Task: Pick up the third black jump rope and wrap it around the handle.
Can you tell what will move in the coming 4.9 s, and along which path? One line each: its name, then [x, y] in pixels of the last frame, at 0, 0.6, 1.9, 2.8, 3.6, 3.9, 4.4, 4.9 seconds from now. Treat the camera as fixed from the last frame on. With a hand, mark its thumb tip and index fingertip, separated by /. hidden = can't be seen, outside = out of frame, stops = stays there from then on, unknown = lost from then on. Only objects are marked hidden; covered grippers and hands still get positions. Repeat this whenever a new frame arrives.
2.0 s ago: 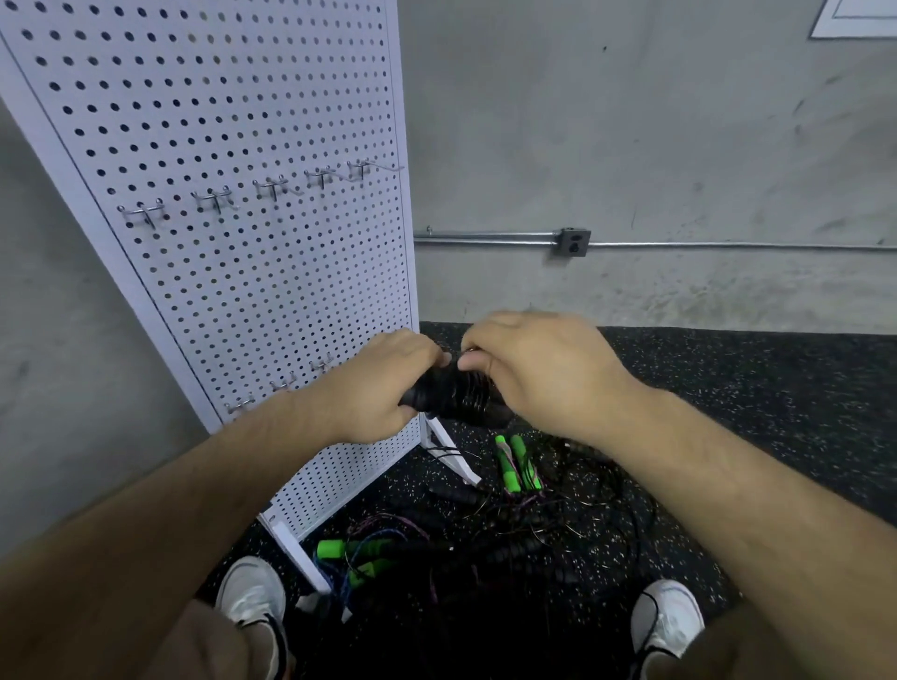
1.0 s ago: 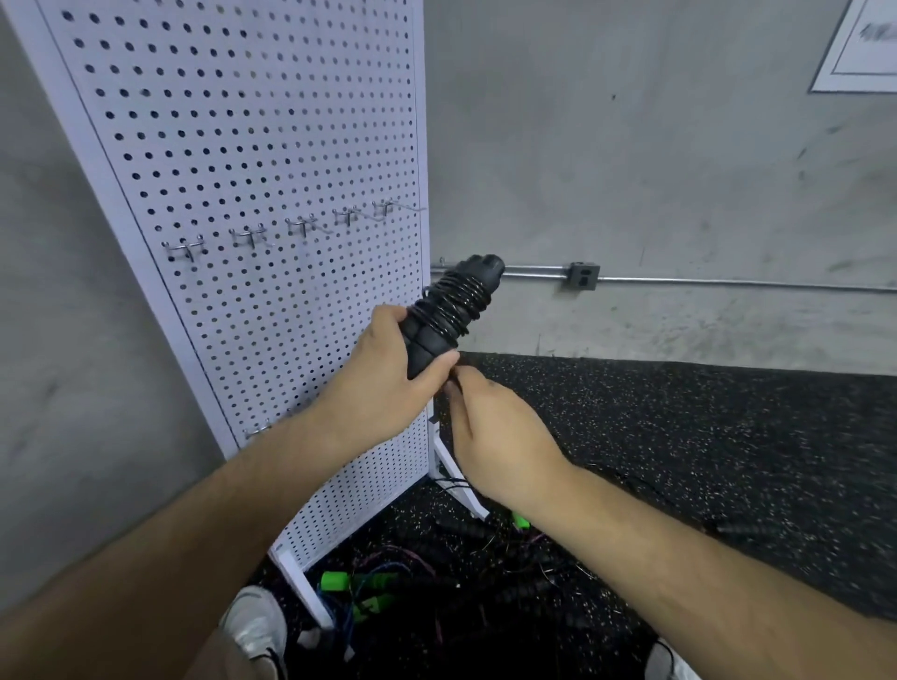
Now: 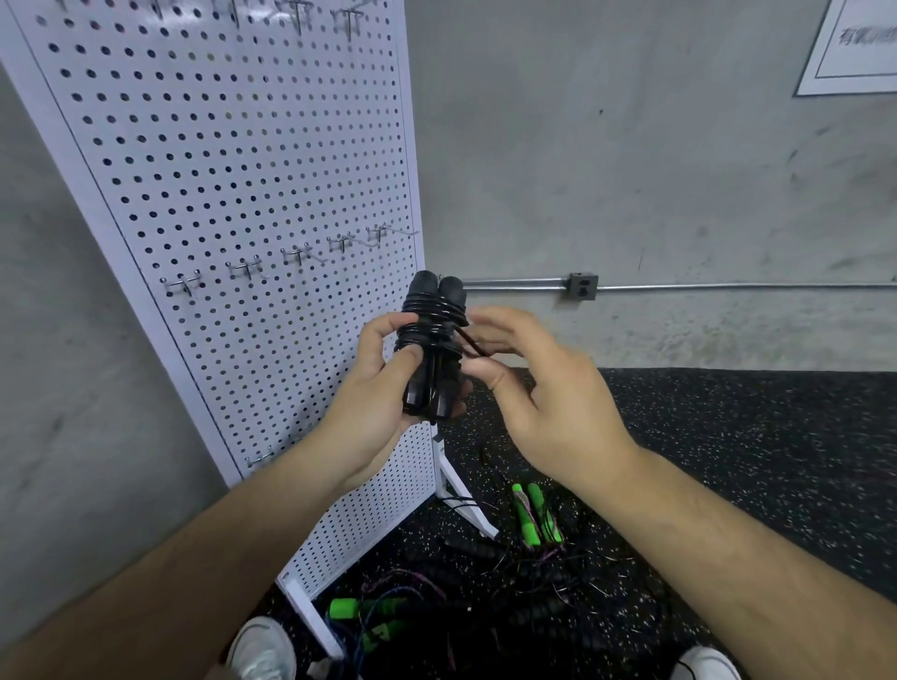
black jump rope with foam handles: [433, 341] [444, 340] [455, 361] [451, 348] [449, 345] [457, 352] [446, 339] [444, 340]
left hand: [415, 346]/[421, 319] [424, 348]/[431, 316] [442, 419]/[447, 335] [446, 407]/[440, 325] [446, 388]/[438, 321] [440, 395]/[444, 326] [442, 369]/[430, 309] [442, 374]/[438, 315]
right hand: [473, 359]/[468, 314] [476, 387]/[470, 383] [467, 394]/[462, 391] [474, 396]/[465, 386] [478, 388]/[468, 375] [472, 382]/[465, 369] [487, 374]/[477, 357] [472, 380]/[470, 361]

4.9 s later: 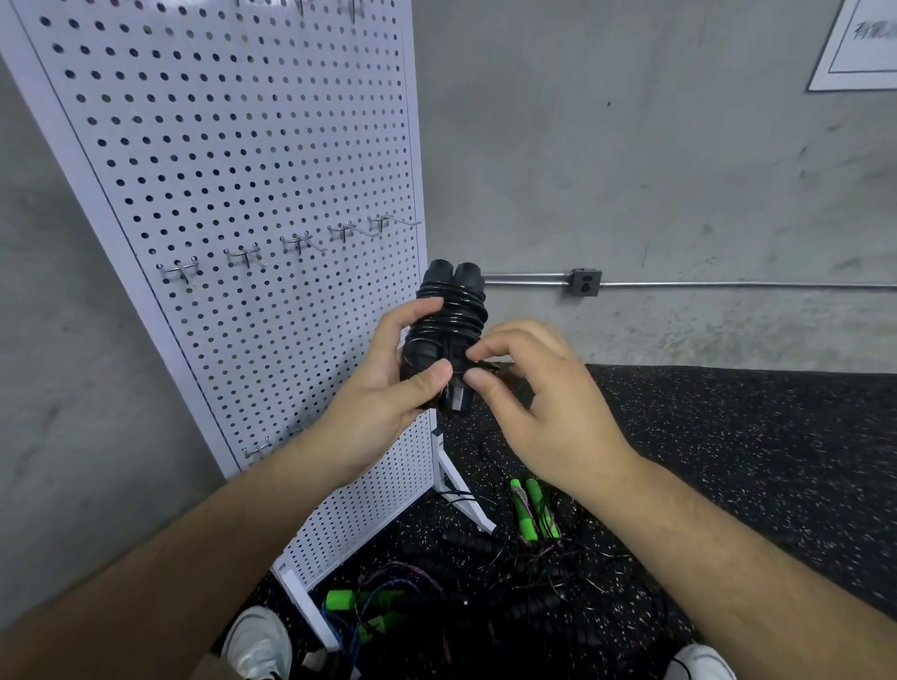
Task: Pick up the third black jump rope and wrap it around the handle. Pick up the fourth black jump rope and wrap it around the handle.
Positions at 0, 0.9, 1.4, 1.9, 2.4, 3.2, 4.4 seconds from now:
black jump rope with foam handles: [446, 332] [436, 345] [461, 435] [446, 438] [411, 567] outside outside
left hand: [443, 367]/[439, 306] [454, 395]/[446, 312] [489, 466]/[484, 409] [447, 506]/[441, 424] [410, 603]/[393, 533] outside/[380, 676] outside
right hand: [473, 373]/[471, 354] [463, 358]/[452, 336] [450, 391]/[445, 393] [436, 445]/[465, 418] [406, 582]/[424, 549] outside outside

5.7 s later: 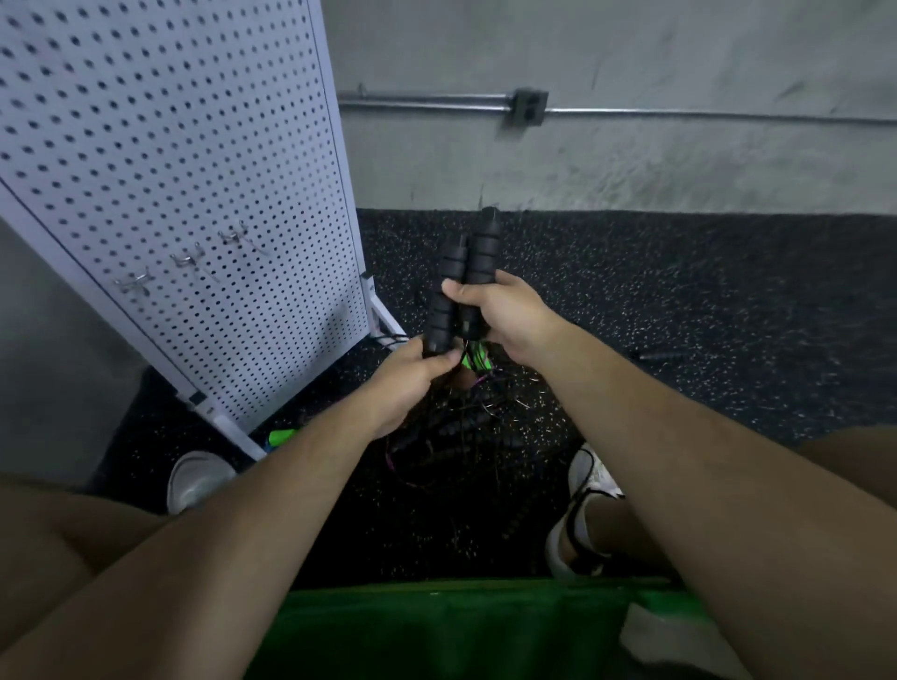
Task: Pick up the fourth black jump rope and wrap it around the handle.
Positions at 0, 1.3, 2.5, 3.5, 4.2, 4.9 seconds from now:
black jump rope with foam handles: [462, 287] [524, 295] [477, 337] [439, 328] [397, 307] [396, 209]
left hand: [467, 355]/[464, 348] [434, 128]/[462, 151] [428, 34]/[451, 67] [441, 205]/[457, 230] [387, 61]/[406, 93] [445, 189]/[415, 177]
right hand: [445, 287]/[446, 279] [438, 195]/[425, 192] [464, 165]/[467, 167] [432, 68]/[434, 104] [376, 186]/[401, 218] [428, 61]/[422, 96]

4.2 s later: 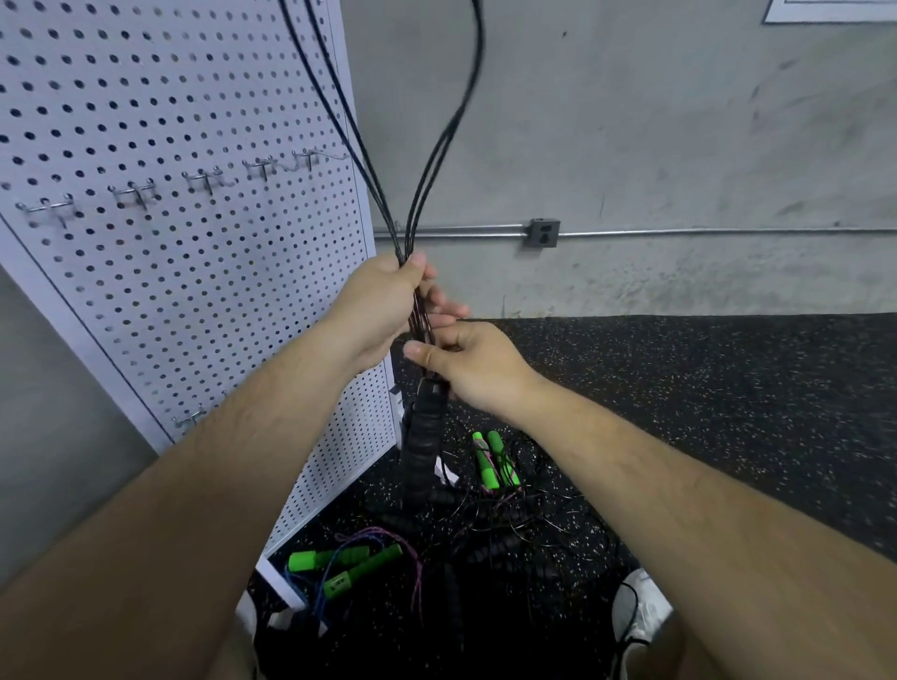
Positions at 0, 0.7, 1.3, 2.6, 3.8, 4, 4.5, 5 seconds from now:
black jump rope with foam handles: [423, 437] [421, 348] [434, 319] [426, 354] [423, 307] [414, 290] [412, 285] [391, 307]
left hand: [418, 255]/[434, 276] [466, 353]/[440, 341] [465, 328]/[428, 311] [425, 295]/[432, 261] [428, 340]/[397, 286] [436, 333]/[397, 256] [424, 315]/[403, 263] [393, 334]/[387, 283]
right hand: [407, 348]/[428, 371] [452, 253]/[447, 277] [462, 252]/[461, 287] [433, 280]/[428, 289] [450, 327]/[447, 283] [431, 308]/[429, 250] [331, 387]/[335, 337] [385, 354]/[384, 368]

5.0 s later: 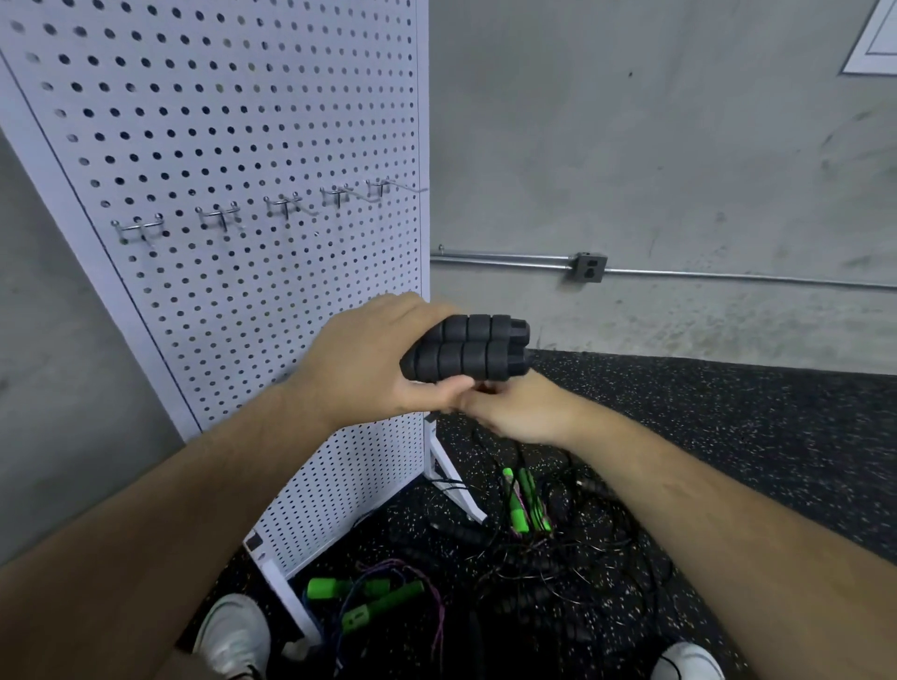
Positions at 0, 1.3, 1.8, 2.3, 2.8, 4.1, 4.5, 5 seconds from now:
black jump rope with foam handles: [462, 349] [459, 372] [461, 371] [460, 373] [452, 403] [466, 388] [517, 412] [463, 337]
left hand: [466, 380]/[459, 323] [460, 401]/[431, 322] [467, 400]/[437, 316] [466, 403]/[441, 321] [454, 424]/[433, 380] [470, 413]/[448, 364] [520, 448]/[504, 371] [475, 367]/[438, 318]
right hand: [449, 397]/[451, 414] [490, 366]/[504, 376] [485, 374]/[498, 370] [486, 372]/[490, 363] [539, 341]/[540, 350] [527, 335]/[531, 342] [541, 352]/[531, 365] [476, 397]/[469, 423]

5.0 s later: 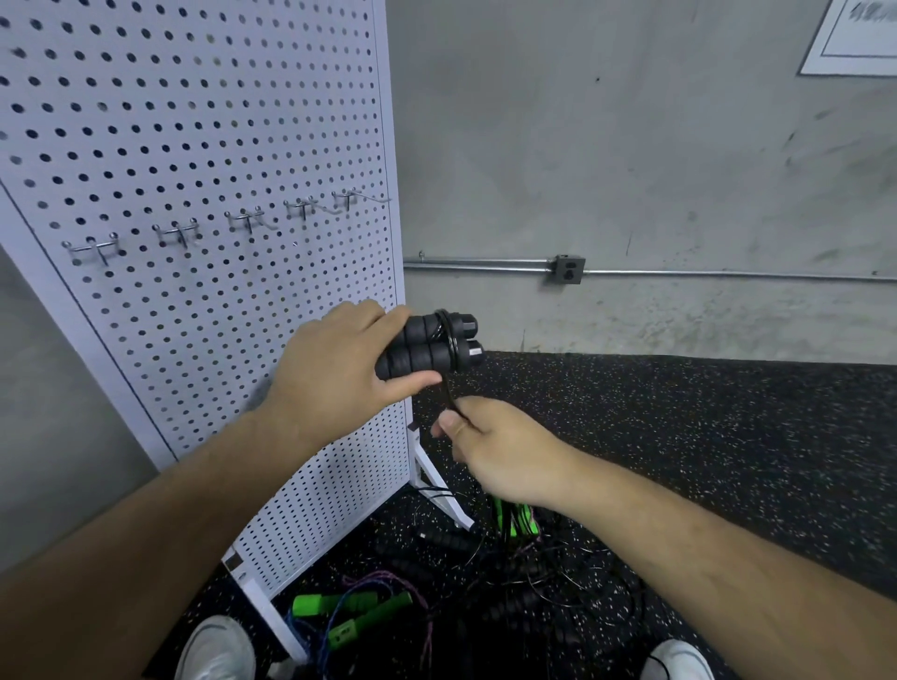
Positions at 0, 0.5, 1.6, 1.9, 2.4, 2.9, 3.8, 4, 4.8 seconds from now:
black jump rope with foam handles: [428, 346] [427, 371] [450, 369] [420, 348] [430, 382] [501, 431] [429, 382] [443, 409] [482, 393]
left hand: [439, 377]/[404, 328] [430, 405]/[404, 354] [450, 403]/[438, 335] [422, 383]/[405, 320] [436, 414]/[432, 353] [489, 473]/[501, 384] [422, 414]/[423, 353] [430, 441]/[439, 377] [471, 440]/[475, 355]
right hand: [443, 406]/[436, 433] [475, 369]/[482, 385] [462, 410]/[457, 449] [448, 414]/[450, 448] [461, 397]/[473, 413] [510, 368]/[505, 376] [465, 417]/[486, 438] [482, 386]/[497, 391] [498, 422]/[495, 454]

